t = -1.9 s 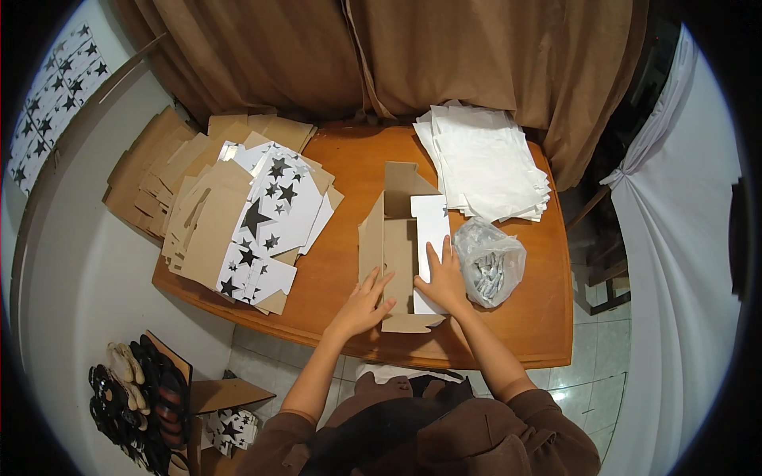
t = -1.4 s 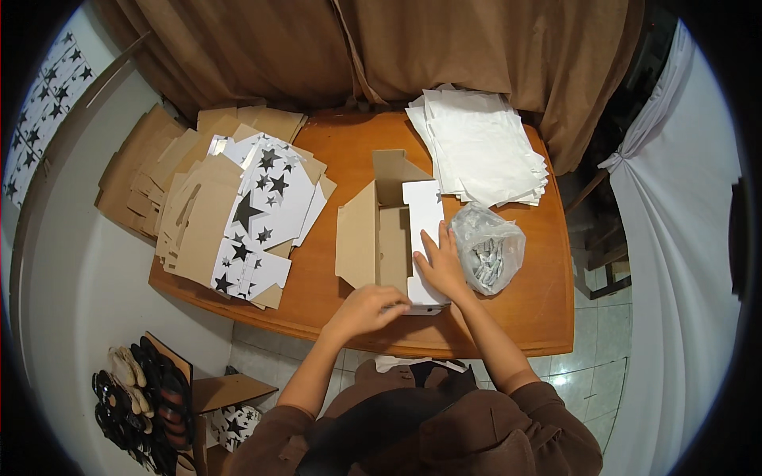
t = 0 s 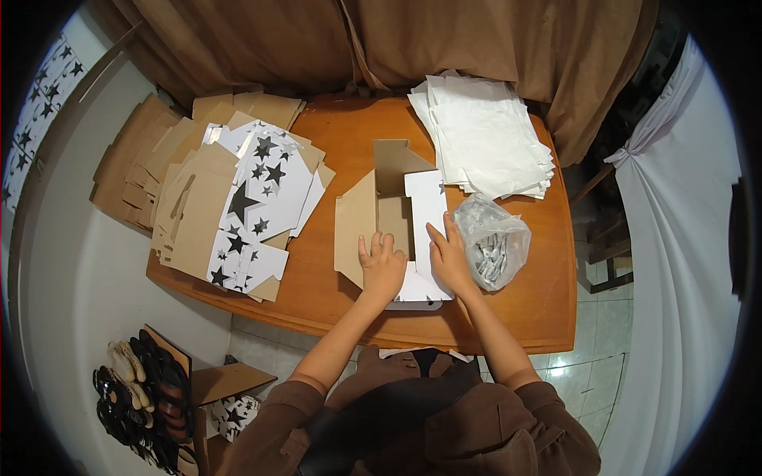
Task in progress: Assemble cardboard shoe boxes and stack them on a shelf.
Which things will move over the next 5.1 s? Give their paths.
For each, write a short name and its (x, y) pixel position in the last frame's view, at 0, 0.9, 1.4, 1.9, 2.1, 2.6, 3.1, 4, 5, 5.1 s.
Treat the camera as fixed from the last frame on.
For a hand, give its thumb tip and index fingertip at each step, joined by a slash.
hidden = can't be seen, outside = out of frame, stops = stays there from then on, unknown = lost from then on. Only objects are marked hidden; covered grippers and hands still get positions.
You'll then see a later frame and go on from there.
left hand: (405, 260)/(396, 259) (408, 254)/(401, 251) (393, 173)/(390, 139) (386, 189)/(401, 180) (389, 204)/(400, 199) (395, 203)/(396, 202) (400, 205)/(397, 207) (390, 211)/(389, 210) (362, 191)/(357, 171) (356, 193)/(350, 178)
right hand: (433, 244)/(428, 226) (435, 247)/(425, 226) (428, 207)/(426, 184) (418, 203)/(427, 180) (418, 204)/(427, 181) (420, 208)/(428, 183) (415, 211)/(423, 185) (422, 221)/(440, 190) (403, 253)/(428, 218) (399, 254)/(420, 219)

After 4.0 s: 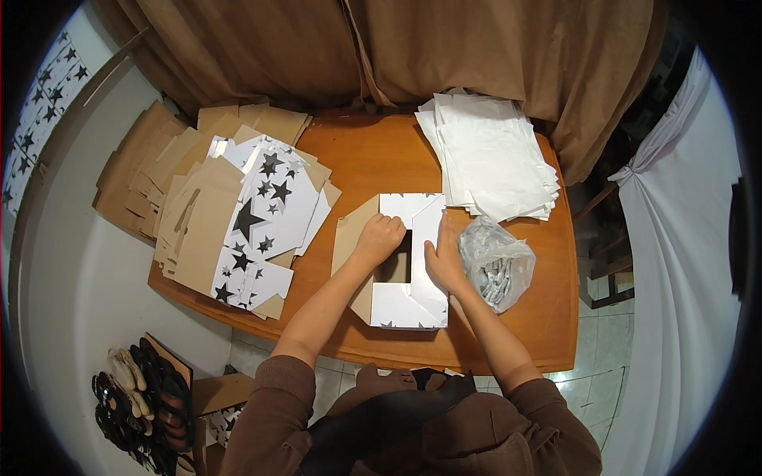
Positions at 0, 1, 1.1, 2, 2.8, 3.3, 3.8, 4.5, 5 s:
white cardboard shoe box with black stars: (404, 259) (402, 258) (398, 258) (375, 261) (375, 270) (375, 271) (375, 272) (368, 267) (368, 264)
left hand: (396, 233)/(395, 232) (369, 212)/(364, 192) (362, 215)/(356, 198) (331, 243)/(328, 227) (340, 276)/(348, 265) (350, 267)/(336, 234) (348, 269)/(332, 226) (341, 256)/(326, 229) (339, 247)/(326, 229)
right hand: (428, 243)/(447, 213) (409, 276)/(434, 242) (405, 276)/(426, 242) (395, 261)/(379, 230) (372, 260)/(357, 232) (372, 260)/(358, 233) (368, 263)/(356, 238) (378, 345)/(368, 302) (392, 328)/(371, 298)

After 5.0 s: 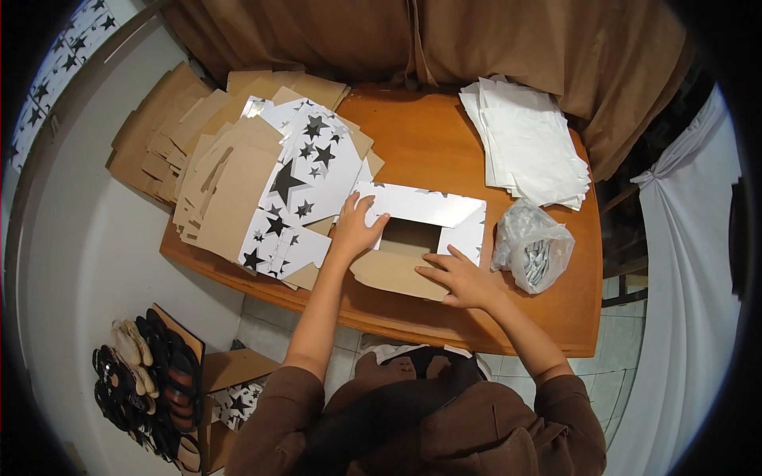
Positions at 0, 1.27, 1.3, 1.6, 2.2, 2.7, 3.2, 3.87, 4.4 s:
white cardboard shoe box with black stars: (414, 236) (416, 227) (416, 226) (415, 226) (427, 181) (438, 192) (421, 193) (432, 184) (429, 199)
left hand: (384, 217)/(370, 198) (386, 258)/(390, 232) (386, 258)/(390, 232) (372, 216)/(363, 192) (345, 136)/(364, 143) (375, 199)/(365, 171) (375, 209)/(353, 189) (454, 218)/(417, 181) (405, 229)/(392, 213)
right hand: (436, 303)/(418, 270) (428, 262)/(432, 238) (428, 262)/(432, 237) (476, 234)/(489, 216) (508, 182)/(509, 167) (489, 223)/(509, 193) (475, 226)/(494, 207) (480, 183)/(477, 179) (473, 183)/(457, 181)

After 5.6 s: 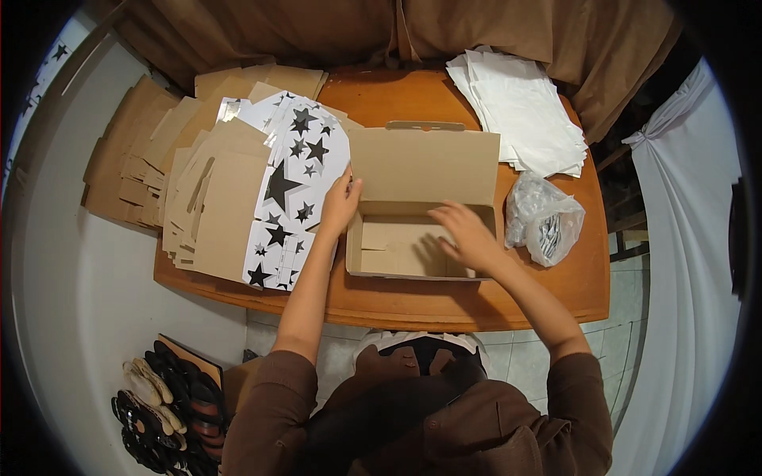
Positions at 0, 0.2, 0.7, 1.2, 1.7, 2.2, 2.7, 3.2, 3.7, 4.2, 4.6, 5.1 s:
left hand: (362, 183)/(349, 163) (342, 214)/(346, 208) (357, 248)/(353, 232) (361, 249)/(358, 233) (354, 259)/(347, 229) (345, 261)/(355, 241) (352, 285)/(359, 271) (353, 279)/(356, 270) (354, 279)/(358, 270) (373, 279)/(375, 267) (370, 277)/(373, 258) (349, 260)/(352, 250)
right hand: (441, 242)/(434, 212) (397, 257)/(380, 232) (386, 275)/(366, 252) (408, 272)/(387, 256) (388, 261)/(381, 252) (430, 308)/(417, 290) (489, 296)/(486, 278) (485, 288)/(480, 275) (481, 286)/(475, 275) (435, 303)/(426, 291) (437, 304)/(424, 288) (368, 239)/(355, 229)

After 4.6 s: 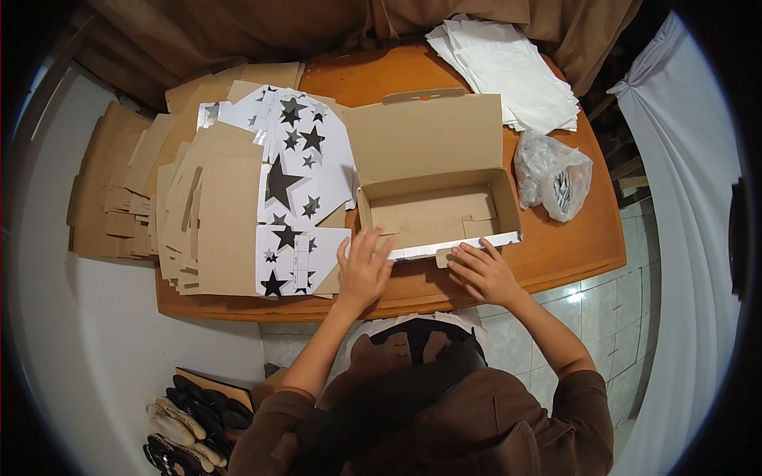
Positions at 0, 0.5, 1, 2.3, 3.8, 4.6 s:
white tissue paper sheet: (508, 75) (508, 75) (508, 75) (508, 75) (510, 73) (532, 109)
left hand: (393, 263)/(392, 242) (367, 249)/(366, 238) (383, 252)/(371, 261) (521, 253)/(516, 237) (539, 158)/(538, 146) (540, 103)/(515, 62)
right hand: (466, 278)/(451, 263) (386, 222)/(370, 214) (367, 194)/(372, 195) (532, 198)/(515, 195) (540, 135)/(525, 114) (566, 96)/(556, 94)

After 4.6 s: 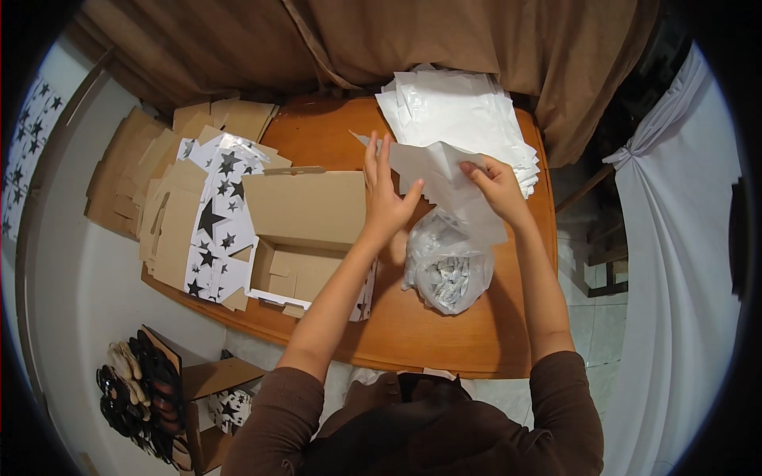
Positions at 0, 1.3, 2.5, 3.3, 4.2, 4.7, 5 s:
white tissue paper sheet: (443, 181) (314, 260) (336, 268) (340, 273) (313, 271) stops
left hand: (418, 180)/(381, 135) (261, 217)/(253, 213) (330, 296)/(334, 252) (294, 275)/(310, 249) (417, 293)/(424, 276) (439, 298)/(442, 284) (433, 300)/(435, 286)
right hand: (465, 170)/(456, 167) (387, 238)/(392, 239) (333, 293)/(337, 261) (390, 290)/(388, 254) (429, 289)/(426, 281) (456, 279)/(455, 273) (451, 273)/(453, 268)

